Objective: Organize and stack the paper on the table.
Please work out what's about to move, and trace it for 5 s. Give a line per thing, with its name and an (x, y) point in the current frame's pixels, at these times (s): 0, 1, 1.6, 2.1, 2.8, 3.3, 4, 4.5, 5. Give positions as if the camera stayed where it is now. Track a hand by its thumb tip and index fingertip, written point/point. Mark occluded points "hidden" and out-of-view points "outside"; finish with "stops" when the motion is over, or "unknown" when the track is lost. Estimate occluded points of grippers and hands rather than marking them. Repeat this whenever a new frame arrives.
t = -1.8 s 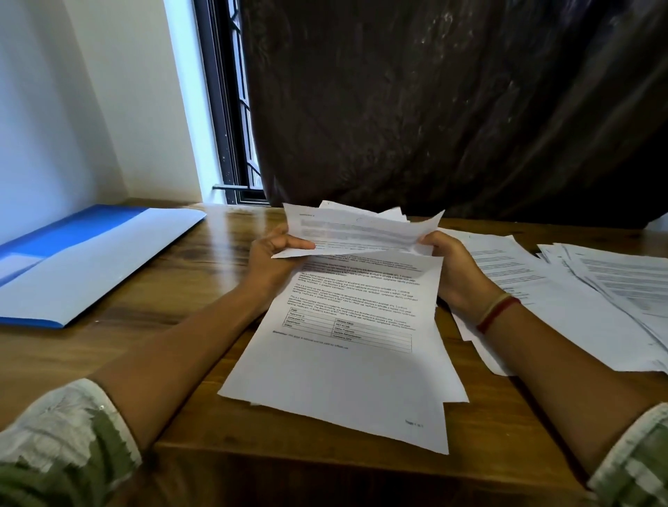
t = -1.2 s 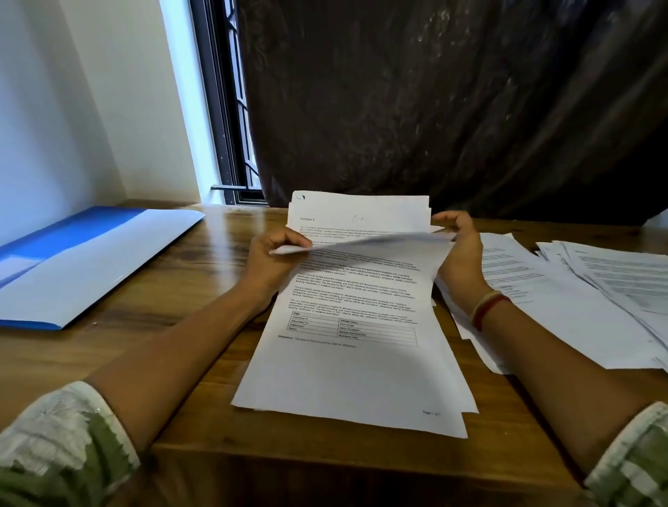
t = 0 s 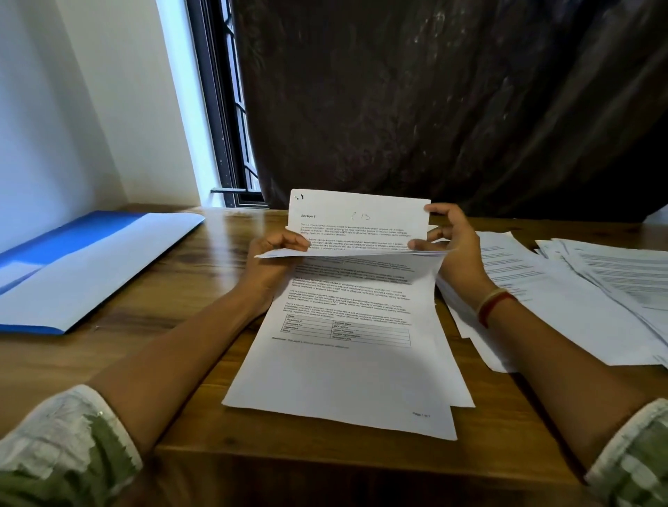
health report paper stack: (350, 305) (351, 307) (343, 301) (347, 278) (379, 158) (384, 197) (385, 189) (382, 198) (374, 200)
left hand: (310, 257)/(312, 250) (303, 255)/(303, 256) (292, 246)/(289, 249) (296, 245)/(288, 231) (302, 137)/(308, 112) (297, 198)/(308, 176) (294, 232)/(315, 208) (290, 240)/(310, 222) (280, 229)/(302, 209)
right hand: (408, 233)/(423, 209) (407, 237)/(422, 218) (398, 232)/(379, 230) (390, 250)/(383, 236) (469, 157)/(457, 141) (461, 218)/(472, 194) (450, 249)/(453, 227) (454, 256)/(459, 234) (446, 253)/(448, 227)

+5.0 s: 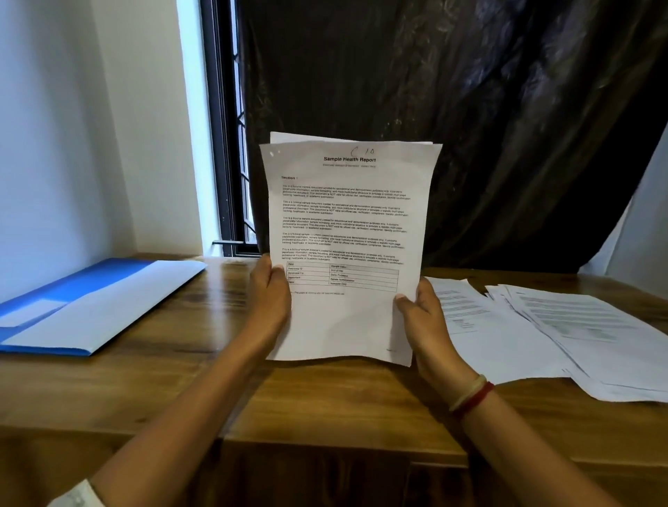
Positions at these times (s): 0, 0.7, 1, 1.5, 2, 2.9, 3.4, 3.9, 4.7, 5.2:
health report paper stack: (345, 249) (336, 304) (335, 316) (327, 324) (325, 340) (323, 342) (327, 341) (333, 336) (214, 307) (213, 313)
left hand: (276, 269)/(293, 255) (269, 315)/(286, 308) (275, 324)/(288, 318) (288, 265)/(299, 267) (278, 269)/(294, 252) (280, 277)/(284, 269) (279, 277)/(286, 269) (277, 287)/(285, 282) (153, 294)/(148, 298) (162, 297)/(161, 297)
right hand: (399, 288)/(399, 269) (388, 273)/(377, 273) (388, 285)/(376, 283) (376, 287)/(367, 286) (370, 301)/(360, 298) (361, 299)/(353, 301) (366, 296)/(358, 291) (374, 292)/(362, 288) (263, 287)/(257, 280) (262, 302)/(265, 298)

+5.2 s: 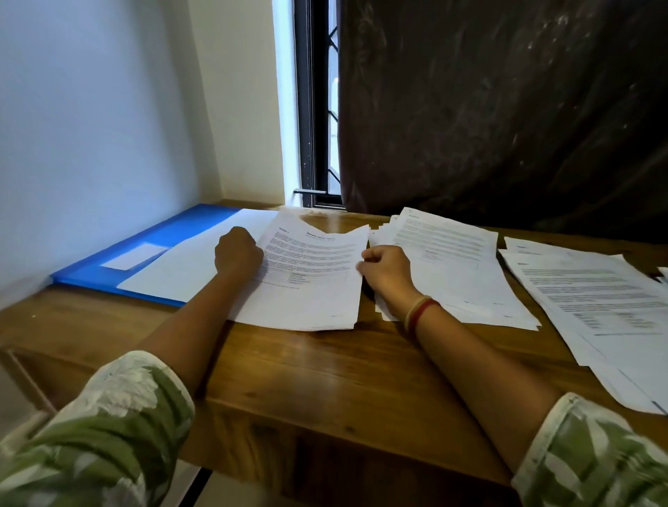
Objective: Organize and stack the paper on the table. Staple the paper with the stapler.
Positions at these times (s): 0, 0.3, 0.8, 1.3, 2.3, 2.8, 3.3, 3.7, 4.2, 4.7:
health report paper stack: (305, 272) (306, 273) (309, 271) (308, 271) (473, 243) outside (639, 302) (539, 286) (422, 286) (419, 311)
small blue stapler: hidden hidden hidden hidden outside outside outside outside (536, 265) (514, 274)
left hand: (252, 250)/(251, 250) (254, 247)/(254, 243) (254, 248)/(255, 247) (257, 248)/(263, 253) (425, 211)/(438, 205) outside (582, 263)/(602, 253) (486, 253)/(501, 242) (372, 269)/(385, 258) (365, 257)/(368, 256)
right hand: (360, 266)/(361, 260) (353, 263)/(356, 251) (354, 268)/(359, 256) (358, 273)/(362, 258) (552, 232)/(540, 223) outside outside outside (489, 223)/(482, 232) (470, 243)/(465, 250)

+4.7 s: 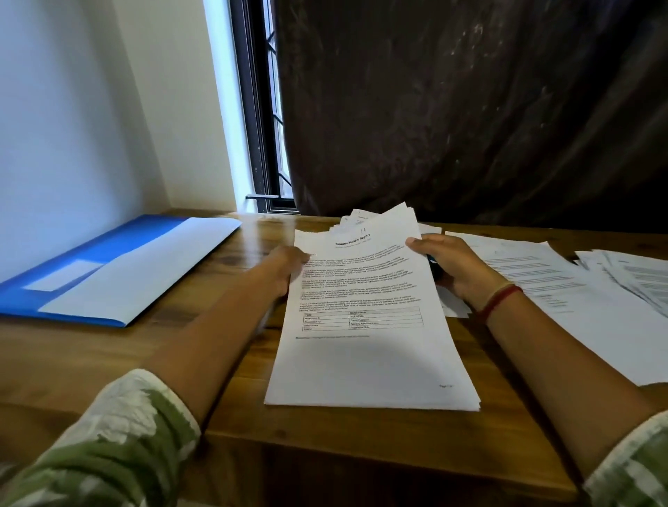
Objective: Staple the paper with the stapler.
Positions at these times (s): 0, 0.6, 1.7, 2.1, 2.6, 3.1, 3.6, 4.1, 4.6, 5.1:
health report paper stack: (363, 308) (358, 310) (362, 319) (362, 326) (357, 331) (363, 330) stops
small blue stapler: (434, 268) (429, 262) (349, 245) (323, 254) (325, 255) (379, 196) (350, 218) (349, 214) (347, 209) (326, 219)
left hand: (309, 260)/(314, 258) (310, 251)/(318, 249) (310, 262)/(318, 255) (309, 267)/(319, 259) (310, 246)/(315, 257) (308, 245)/(317, 251) (311, 244)/(320, 251) (311, 244)/(319, 249) (317, 240)/(326, 244) (318, 243)/(327, 248)
right hand: (406, 239)/(402, 247) (409, 232)/(415, 250) (335, 224)/(339, 211) (323, 233)/(319, 242) (321, 231)/(317, 239) (384, 183)/(378, 187) (349, 205)/(343, 208) (344, 216)/(349, 210) (342, 209)/(356, 197) (327, 221)/(323, 219)

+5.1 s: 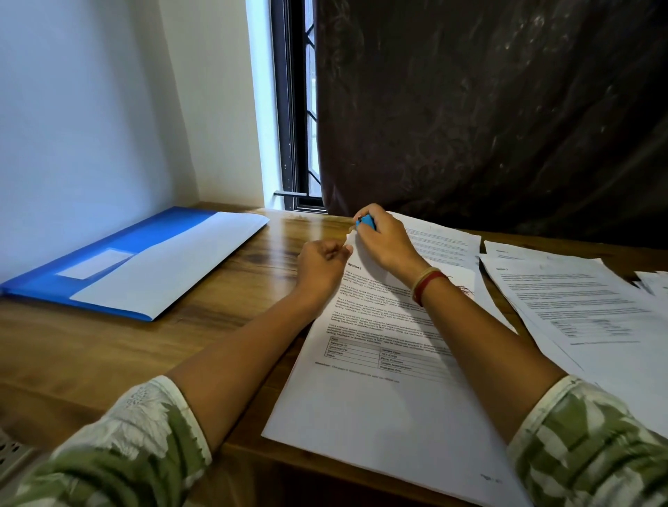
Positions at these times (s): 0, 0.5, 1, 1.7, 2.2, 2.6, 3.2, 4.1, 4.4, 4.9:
health report paper stack: (395, 347) (387, 348) (387, 351) (384, 355) (388, 352) (382, 359) stops
small blue stapler: (365, 223) (364, 234) (356, 236) (358, 237) (353, 236) (374, 219) (385, 209) (376, 214) (378, 214) (377, 226)
left hand: (349, 247)/(359, 252) (354, 249)/(363, 252) (353, 253)/(358, 252) (354, 251)/(359, 253) (361, 259)/(351, 264) (357, 263)/(354, 262) (343, 251)/(353, 263) stops
right hand: (361, 223)/(356, 222) (355, 240)/(364, 210) (354, 236)/(353, 242) (354, 238)/(352, 240) (348, 245)/(346, 242) (373, 211)/(370, 217) (389, 202)/(381, 210) (381, 214)/(373, 214) (386, 212)/(370, 213) (374, 221)/(370, 224)

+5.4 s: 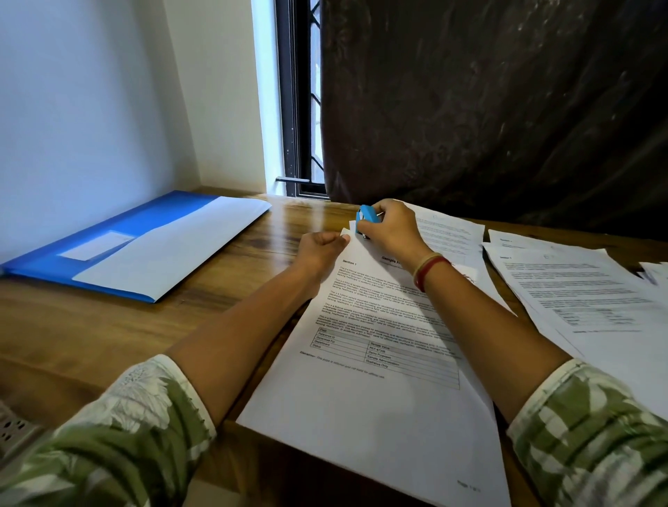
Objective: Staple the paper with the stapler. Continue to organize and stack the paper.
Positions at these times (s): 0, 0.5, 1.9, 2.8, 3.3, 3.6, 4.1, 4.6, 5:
health report paper stack: (384, 339) (378, 338) (328, 309) (297, 287) stops
small blue stapler: (367, 216) (364, 220) (404, 205) (305, 270) stops
loose pile of printed sheets: (447, 243) (447, 243) (447, 243) (447, 243) (482, 267) (502, 271) (506, 270) (493, 271) (536, 214)
left hand: (346, 238)/(357, 242) (351, 240)/(355, 243) (299, 240)/(292, 230) (306, 206)/(303, 190) (418, 292)/(391, 272) (441, 295)/(415, 274) (446, 304)/(416, 265) (435, 273)/(404, 261) (401, 234)/(379, 238)
right hand: (357, 219)/(367, 211) (361, 215)/(361, 222) (403, 188)/(401, 200) (327, 231)/(344, 220) (456, 271)/(477, 259) (463, 267)/(489, 253) (478, 245)/(479, 258) (474, 279)/(480, 272) (519, 258)/(516, 238)

